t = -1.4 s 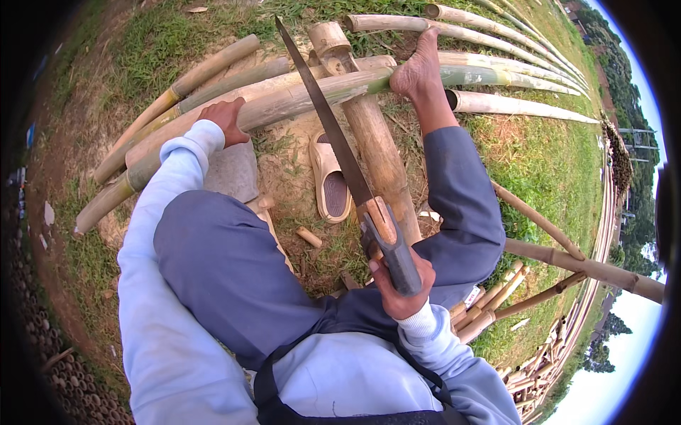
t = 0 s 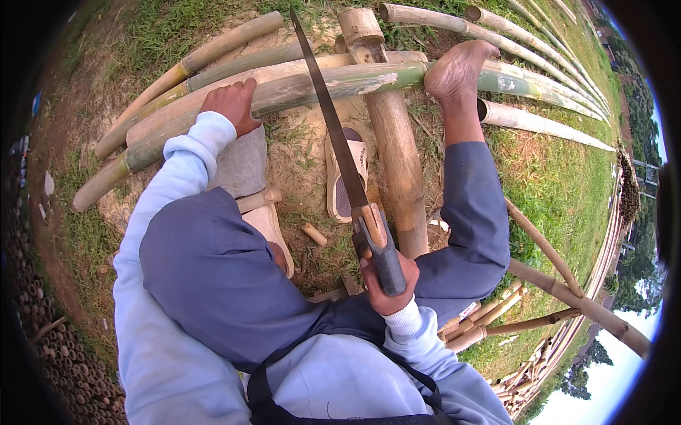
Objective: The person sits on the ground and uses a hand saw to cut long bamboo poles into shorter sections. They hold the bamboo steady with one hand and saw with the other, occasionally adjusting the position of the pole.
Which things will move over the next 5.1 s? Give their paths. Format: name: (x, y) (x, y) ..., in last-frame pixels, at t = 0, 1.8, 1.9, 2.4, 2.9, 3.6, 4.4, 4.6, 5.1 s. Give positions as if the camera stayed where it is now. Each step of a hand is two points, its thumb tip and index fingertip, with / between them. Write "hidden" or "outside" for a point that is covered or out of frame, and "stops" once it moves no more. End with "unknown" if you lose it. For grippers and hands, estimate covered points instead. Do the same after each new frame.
hand saw: (355, 193) (348, 186) (329, 107) (345, 178) (349, 212) (318, 103) (342, 175) (312, 80) (319, 104)
long green bamboo pole: (378, 78) (379, 82) (384, 82) (378, 77) (368, 70) (366, 63) (364, 64) (364, 58) (365, 58)
left hand: (251, 121)/(248, 90) (251, 124)/(245, 95) (252, 123)/(248, 92) (252, 125)/(245, 94) (248, 113)/(241, 83) (251, 104)/(244, 77) (248, 105)/(239, 80) (250, 103)/(243, 74) (252, 104)/(247, 75)
right hand: (364, 265)/(365, 253) (356, 255)/(358, 239) (338, 192)/(341, 184) (352, 246)/(354, 231) (358, 289)/(360, 274) (331, 181)/(334, 169) (353, 238)/(356, 217) (322, 149)/(328, 140) (328, 180)/(331, 166)

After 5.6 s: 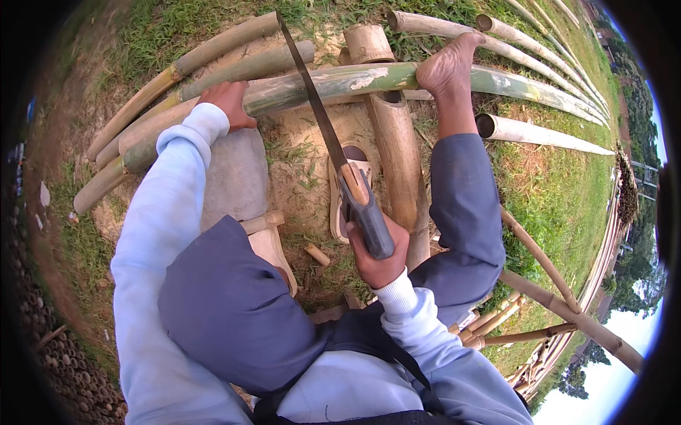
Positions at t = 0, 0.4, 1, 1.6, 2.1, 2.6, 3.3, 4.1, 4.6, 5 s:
hand saw: (337, 157) (360, 220) (353, 182) (332, 133) (326, 133) (332, 131) (324, 137) (348, 199) (359, 229) (338, 166)
long green bamboo pole: (372, 78) (374, 79) (353, 82) (360, 80) (349, 81) (349, 81) (360, 80) (370, 139) (373, 142) (390, 139)
left hand: (247, 122)/(239, 90) (245, 126)/(239, 92) (253, 125)/(243, 96) (260, 116)/(249, 91) (281, 162)/(271, 132) (272, 162)/(260, 136) (206, 138)/(193, 104) (215, 192)/(202, 159) (199, 201)/(187, 173) (198, 198)/(189, 169)
right hand: (350, 231)/(352, 217) (364, 280)/(369, 263) (368, 266)/(372, 255) (351, 206)/(358, 207) (348, 202)/(356, 209) (351, 201)/(357, 202) (340, 206)/(348, 208) (362, 274)/(368, 266) (373, 307)/(377, 299) (353, 252)/(357, 245)

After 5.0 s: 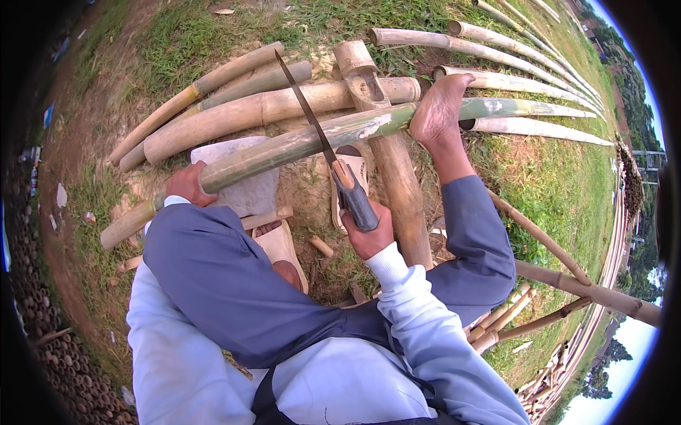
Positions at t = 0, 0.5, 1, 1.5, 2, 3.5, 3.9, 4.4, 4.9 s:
hand saw: (329, 153) (331, 163) (329, 166) (334, 175) (340, 197) (354, 226) (337, 172) (447, 159) (565, 226)
long green bamboo pole: (367, 124) (368, 126) (367, 124) (367, 124) (361, 125) (360, 126) (464, 105) stops
short green bamboo section: hidden hidden hidden hidden hidden hidden (215, 169) (187, 73) (184, 41)
left hand: (212, 196)/(205, 171) (211, 197)/(205, 172) (209, 197)/(203, 172) (209, 198)/(204, 173) (207, 199)/(202, 172) (210, 202)/(204, 176) (205, 193)/(196, 170) (199, 75)/(196, 50) (324, 55)/(319, 51)
right hand: (348, 227)/(351, 222) (350, 235)/(352, 222) (345, 235)/(348, 223) (349, 243)/(352, 229) (357, 262)/(358, 247) (366, 285)/(367, 273) (357, 240)/(359, 230) (438, 256)/(444, 250) (524, 292)/(527, 289)

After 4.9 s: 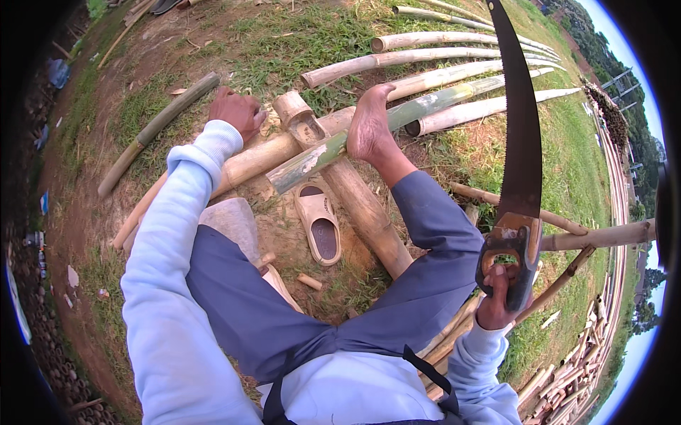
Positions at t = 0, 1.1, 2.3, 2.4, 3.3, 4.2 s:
hand saw: (521, 186) (535, 131) (453, 112) (454, 112) (459, 112) (442, 104)
long green bamboo pole: (404, 114) (433, 107) (403, 118) (398, 112) (302, 162) (188, 252)
thin tan bamboo measuring stick: (264, 260) (264, 260) (264, 260) (264, 260) (264, 260) (194, 303)
left hand: (258, 114)/(255, 111) (327, 165)/(316, 145) (316, 177)/(306, 155) (296, 179)/(285, 156) (156, 292)/(146, 269) (226, 292)/(217, 279)
right hand: (499, 267)/(503, 263) (512, 201)/(513, 203) (424, 175)/(429, 181) (426, 176)/(429, 181) (456, 177)/(456, 185) (455, 161)/(453, 161)

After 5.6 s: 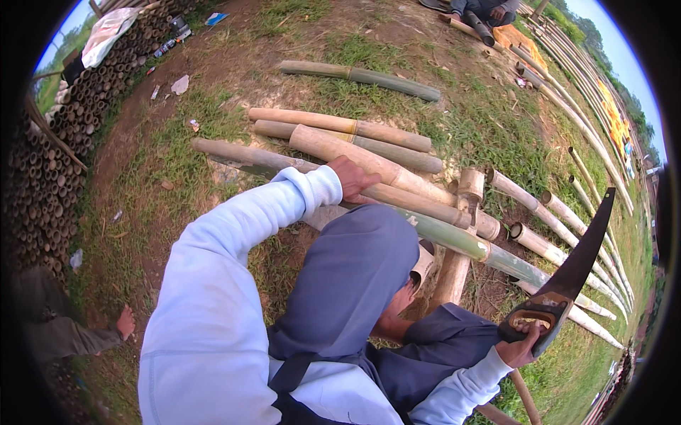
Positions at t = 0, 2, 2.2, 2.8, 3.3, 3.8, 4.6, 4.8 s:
hand saw: (567, 282) (449, 274) (446, 271) (437, 276) (438, 286) (450, 249) (453, 241) (431, 300)
long green bamboo pole: (442, 233) (442, 233) (442, 233) (513, 252) (508, 253) (501, 246) (496, 254) (491, 249)
thin tan bamboo measuring stick: (343, 183) (327, 185) (333, 181) (382, 198) (358, 192) (358, 191) (373, 195) (371, 195)
left hand: (375, 207)/(366, 180) (374, 218)/(389, 191) (382, 216)/(400, 192) (398, 225)/(414, 196) (406, 234)/(414, 209) (406, 234)/(415, 211) (402, 231)/(413, 206) (401, 232)/(413, 205)
right hand: (540, 322)/(538, 322) (425, 328)/(431, 325) (422, 325)/(430, 319) (410, 336)/(419, 326) (409, 339)/(418, 329) (423, 303)/(426, 302) (428, 277)/(435, 277) (405, 347)/(417, 334)

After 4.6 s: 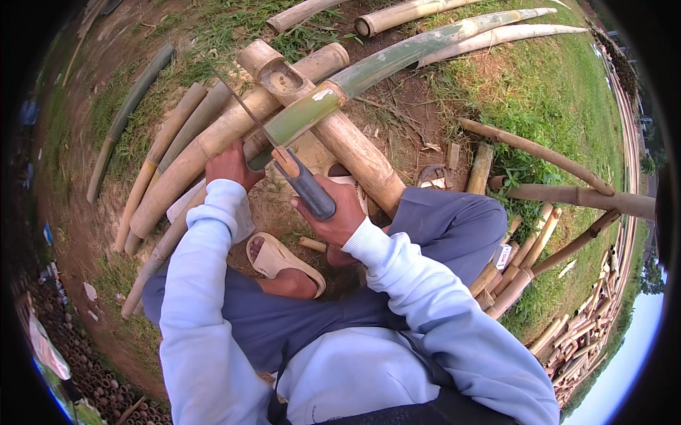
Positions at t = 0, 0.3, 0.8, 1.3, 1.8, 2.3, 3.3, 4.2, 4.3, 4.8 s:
hand saw: (273, 147) (325, 215) (319, 201) (311, 183) (292, 164) (273, 144) (279, 146) (275, 142) (280, 146) (292, 160)
long green bamboo pole: (311, 109) (303, 113) (300, 111) (301, 111) (303, 110) (301, 110) (288, 126) (304, 111) (305, 109) (302, 105)
thin tan bamboo measuring stick: (183, 218) (182, 222) (181, 223) (179, 222) (177, 223) (175, 224) (185, 264) (259, 231) stops
left hand: (257, 173)/(237, 148) (256, 176)/(236, 149) (261, 175)/(241, 150) (261, 174)/(240, 150) (259, 169)/(238, 145) (263, 172)/(243, 143) (261, 253)/(253, 238) (277, 157)/(253, 134) stops
right hand: (293, 206)/(304, 191) (353, 282)/(348, 260) (354, 272)/(347, 252) (344, 254)/(344, 241) (330, 238)/(330, 228) (309, 207)/(312, 196) (312, 205)/(315, 195) (308, 202)/(310, 189) (311, 212)/(314, 199) (331, 225)/(331, 213)

